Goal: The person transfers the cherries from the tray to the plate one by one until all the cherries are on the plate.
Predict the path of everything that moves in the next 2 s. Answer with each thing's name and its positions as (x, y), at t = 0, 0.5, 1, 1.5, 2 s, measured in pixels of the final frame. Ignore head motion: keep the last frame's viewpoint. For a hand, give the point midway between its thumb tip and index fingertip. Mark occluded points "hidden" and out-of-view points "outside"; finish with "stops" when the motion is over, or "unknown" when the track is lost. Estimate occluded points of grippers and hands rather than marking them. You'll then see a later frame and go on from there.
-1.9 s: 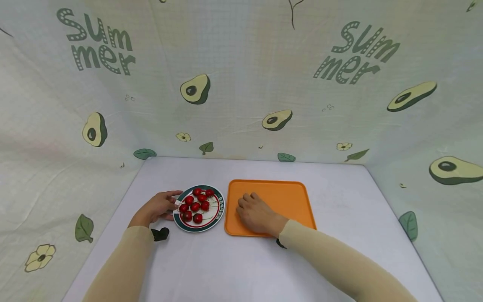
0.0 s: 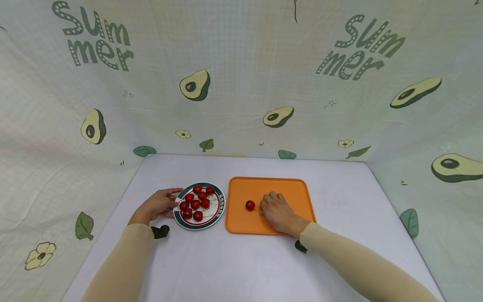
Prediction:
red cherry with stem: (250, 206) (245, 194) (222, 196) (209, 209) (208, 210)
right hand: (264, 214) (262, 200) (239, 198) (224, 205) (222, 205)

